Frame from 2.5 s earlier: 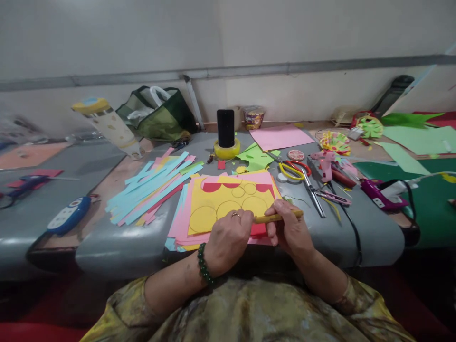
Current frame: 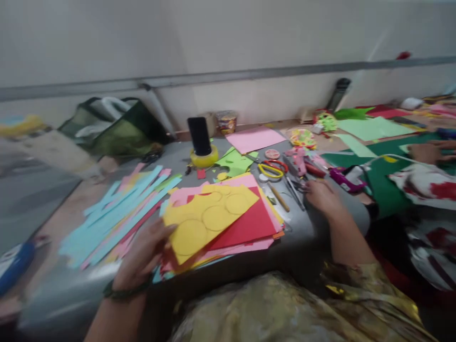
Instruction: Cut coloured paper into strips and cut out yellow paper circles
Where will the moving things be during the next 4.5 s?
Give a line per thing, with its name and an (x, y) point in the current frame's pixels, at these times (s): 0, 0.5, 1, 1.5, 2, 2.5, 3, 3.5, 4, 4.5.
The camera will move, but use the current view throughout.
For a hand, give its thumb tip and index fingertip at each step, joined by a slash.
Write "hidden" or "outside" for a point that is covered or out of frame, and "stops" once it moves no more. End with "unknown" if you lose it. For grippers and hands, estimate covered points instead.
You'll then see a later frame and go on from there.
yellow paper sheet with drawn circles: (207, 215) (171, 188) (207, 161) (187, 171) (190, 173) (190, 174) (191, 173) (190, 172) (190, 171) (193, 169)
small dark thread snips: (305, 187) (302, 185) (245, 148) (212, 167) stops
left hand: (184, 230)/(167, 229) (160, 204)/(162, 208) (193, 167)/(205, 164) (199, 164)/(196, 158) (206, 167)/(201, 159) (206, 168)/(200, 159) (208, 168)/(201, 160) (205, 170)/(201, 159) (205, 172)/(202, 162) (207, 174)/(202, 161)
right hand: (305, 189)/(306, 194) (275, 186)/(271, 195) (218, 151)/(237, 162) (211, 165)/(214, 178) (209, 168)/(214, 175) (208, 168)/(215, 175) (208, 169)/(215, 175) (207, 169)/(217, 175) stops

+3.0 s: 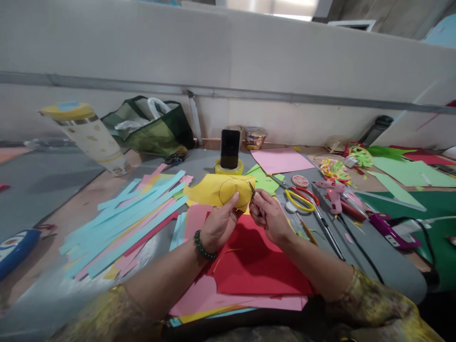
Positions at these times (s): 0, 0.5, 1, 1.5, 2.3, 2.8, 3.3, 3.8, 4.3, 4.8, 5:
left hand: (246, 191)/(237, 178) (244, 193)/(236, 177) (247, 196)/(238, 181) (247, 199)/(238, 180) (247, 202)/(244, 185) (247, 205)/(245, 189) (243, 192)/(239, 182) (245, 194)/(240, 183) (246, 196)/(240, 182) (242, 192)/(239, 188) (242, 190)/(239, 187)
right hand: (250, 193)/(251, 199) (250, 193)/(253, 199) (250, 194)/(254, 201) (251, 194)/(257, 201) (253, 194)/(255, 199) (253, 194)/(256, 201) (252, 197)/(259, 203) (252, 196)/(258, 203) (252, 196)/(255, 202) (262, 194)/(261, 202) (256, 197)/(261, 207)

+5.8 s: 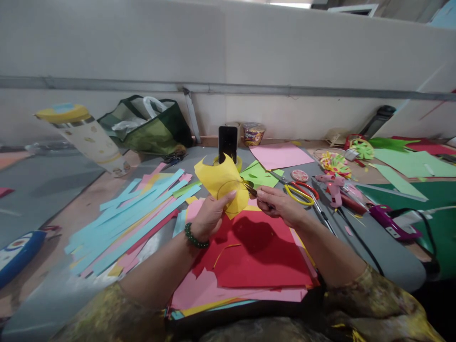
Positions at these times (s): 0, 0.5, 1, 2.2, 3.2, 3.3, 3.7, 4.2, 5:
yellow paper sheet with drawn circles: (221, 180) (218, 179) (211, 175) (229, 179) (227, 180) (228, 180) (229, 178) stops
left hand: (242, 190)/(239, 185) (242, 189)/(238, 184) (237, 185)/(232, 180) (247, 194)/(243, 187) (248, 195)/(245, 187) (248, 195)/(245, 188) (247, 196)/(244, 189) (247, 196)/(246, 191) (248, 201)/(249, 194)

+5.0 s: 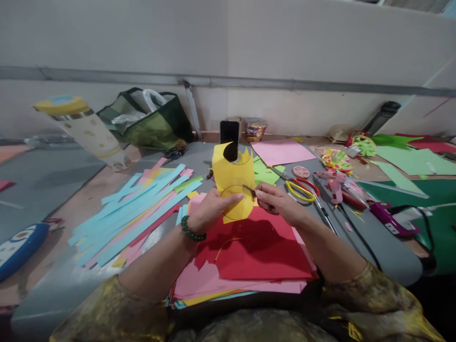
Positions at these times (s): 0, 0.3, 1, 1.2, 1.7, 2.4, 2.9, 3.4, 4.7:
yellow paper sheet with drawn circles: (233, 174) (233, 174) (233, 178) (233, 177) (237, 180) (240, 179) (244, 177) (246, 177) (253, 181)
small dark thread snips: (253, 192) (252, 192) (251, 194) (250, 197) (249, 200) (247, 201) (249, 199) (249, 200) (247, 203)
left hand: (250, 196)/(250, 190) (250, 199)/(250, 193) (249, 197)/(248, 193) (249, 200)/(249, 194) (248, 205)/(248, 200) (251, 210)/(251, 204) (249, 207)/(246, 202) (247, 207)/(246, 202) (245, 214)/(247, 211)
right hand: (252, 191)/(262, 200) (251, 193)/(259, 201) (250, 195)/(258, 203) (249, 197)/(258, 204) (249, 200)/(254, 206) (246, 203)/(252, 208) (250, 200)/(252, 205) (248, 200)/(252, 206) (244, 207)/(246, 208)

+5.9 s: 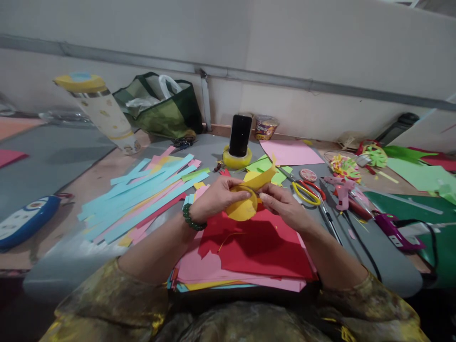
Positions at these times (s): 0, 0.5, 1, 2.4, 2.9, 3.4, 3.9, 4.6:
yellow paper sheet with drawn circles: (259, 179) (258, 179) (258, 180) (255, 187) (261, 229) stops
small dark thread snips: (258, 192) (257, 193) (256, 194) (248, 202) (268, 185) (276, 183) (265, 182) (260, 190)
yellow paper circle: hidden hidden hidden (237, 217) (241, 210) (251, 189) (242, 185) (245, 193)
left hand: (254, 197)/(255, 194) (254, 199)/(255, 196) (253, 201)/(258, 198) (250, 210)/(254, 173) (254, 207)/(250, 167) (264, 189)/(256, 187) (262, 185)/(255, 188) (264, 193)/(259, 194)
right hand: (257, 194)/(262, 201) (256, 196)/(261, 202) (254, 198)/(262, 204) (250, 202)/(256, 209) (253, 199)/(256, 192) (257, 191)/(264, 184) (269, 180)/(258, 189) (263, 185)/(264, 203)

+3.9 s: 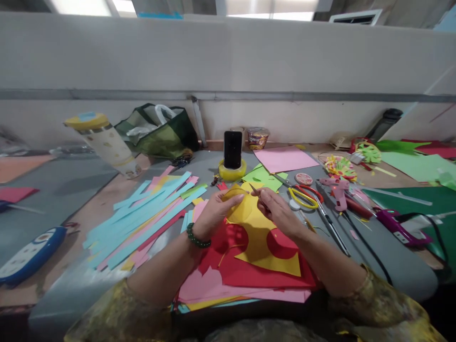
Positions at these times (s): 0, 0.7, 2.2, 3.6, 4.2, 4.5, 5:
small dark thread snips: (256, 192) (252, 200) (251, 201) (249, 203) (250, 204) (249, 205) (256, 201)
yellow paper circle: (234, 198) (238, 204) (238, 215) (238, 216) (240, 220) (240, 221) (239, 207)
left hand: (252, 196)/(248, 198) (255, 203)/(253, 204) (250, 206)/(249, 208) (249, 206)/(245, 210) (251, 211)/(248, 214) (251, 212)/(249, 215) (252, 199)/(250, 203)
right hand: (257, 190)/(251, 199) (253, 196)/(259, 213) (251, 201)/(256, 212) (251, 203)/(256, 212) (250, 205)/(255, 212) (251, 204)/(254, 212) (246, 201)/(258, 212)

